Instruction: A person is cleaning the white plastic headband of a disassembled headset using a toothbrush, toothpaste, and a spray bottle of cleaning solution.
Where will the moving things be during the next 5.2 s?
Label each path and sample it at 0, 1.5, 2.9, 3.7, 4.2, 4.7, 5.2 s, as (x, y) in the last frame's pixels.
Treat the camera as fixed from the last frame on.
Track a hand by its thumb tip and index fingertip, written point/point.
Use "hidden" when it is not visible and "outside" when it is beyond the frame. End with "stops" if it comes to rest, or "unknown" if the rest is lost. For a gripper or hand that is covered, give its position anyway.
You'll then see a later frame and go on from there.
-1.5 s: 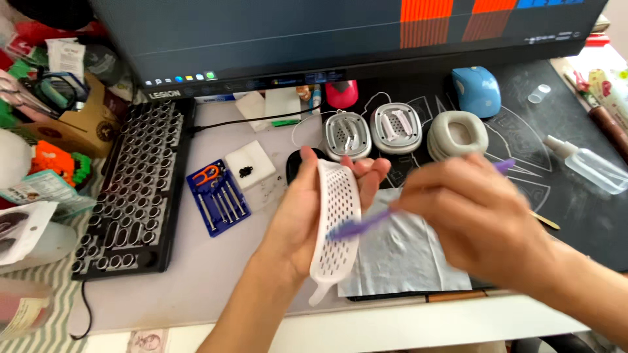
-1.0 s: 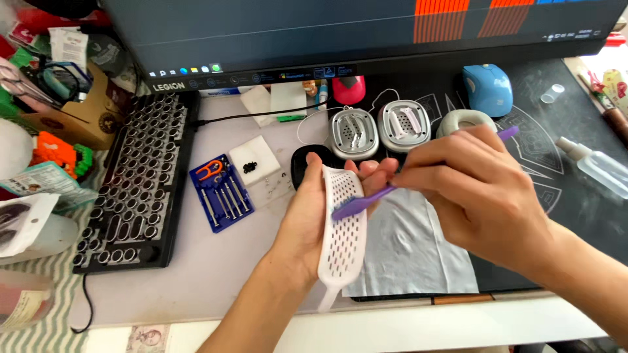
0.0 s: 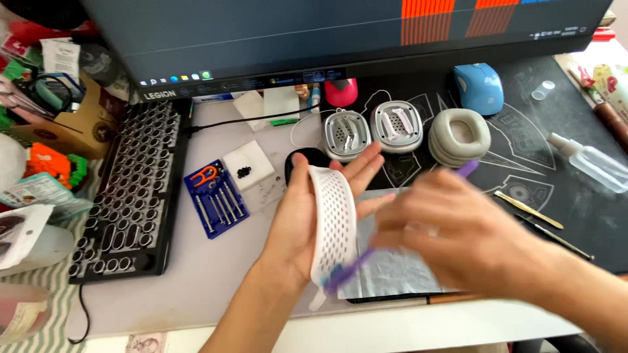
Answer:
white perforated plastic headband: (336, 226) (313, 205) (354, 231) (350, 224) (361, 230) (369, 254) (349, 218)
purple toothbrush: (397, 230) (369, 238) (410, 193) (409, 182) (399, 206) (425, 167) (479, 202)
left hand: (298, 153)/(336, 176) (256, 152)/(299, 158) (327, 159)/(370, 184) (316, 152)/(368, 166) (346, 156)/(397, 187) (371, 171)/(433, 227) (326, 150)/(377, 178)
right hand: (412, 224)/(374, 243) (363, 241)/(346, 257) (384, 232)/(380, 224) (415, 179)/(400, 204) (422, 210)/(384, 226) (445, 140)/(421, 179) (484, 200)/(471, 203)

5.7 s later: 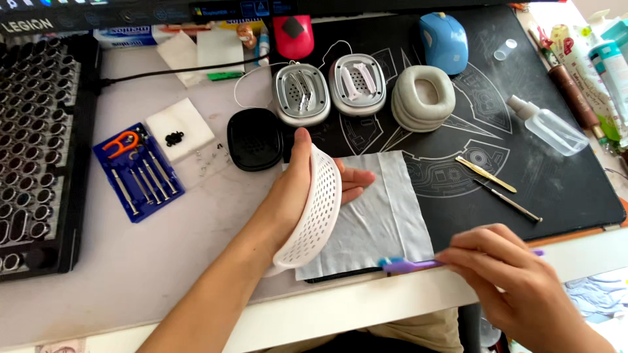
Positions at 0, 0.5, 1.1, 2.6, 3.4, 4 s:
white perforated plastic headband: (320, 208) (318, 209) (341, 196) (283, 204) (335, 225) (320, 213)
purple toothbrush: (456, 260) (458, 265) (407, 168) (412, 242) (465, 261) (578, 126)
left hand: (301, 130)/(346, 172) (303, 129)/(347, 173) (302, 127)/(366, 188) (241, 112)/(294, 149) (308, 146)/(382, 176) (299, 137)/(345, 176)
right hand: (459, 264)/(439, 258) (463, 269)/(448, 265) (408, 170)/(398, 164) (417, 243)/(400, 245) (463, 265)/(438, 267) (571, 140)/(564, 131)

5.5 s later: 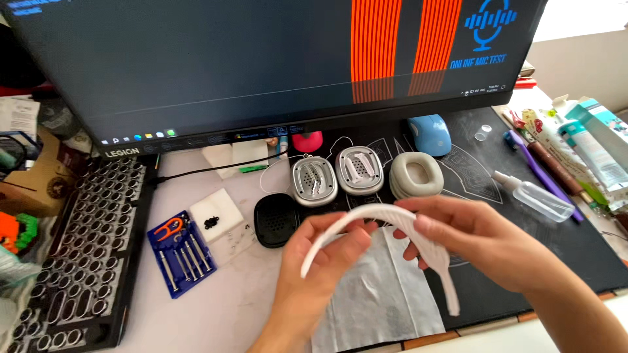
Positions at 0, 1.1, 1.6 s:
white perforated plastic headband: (385, 213) (376, 227) (519, 170)
left hand: (363, 238)/(351, 220) (273, 218)/(273, 208) (273, 230)/(262, 204)
right hand: (419, 223)/(387, 211) (397, 228)/(387, 226) (535, 164)/(517, 178)

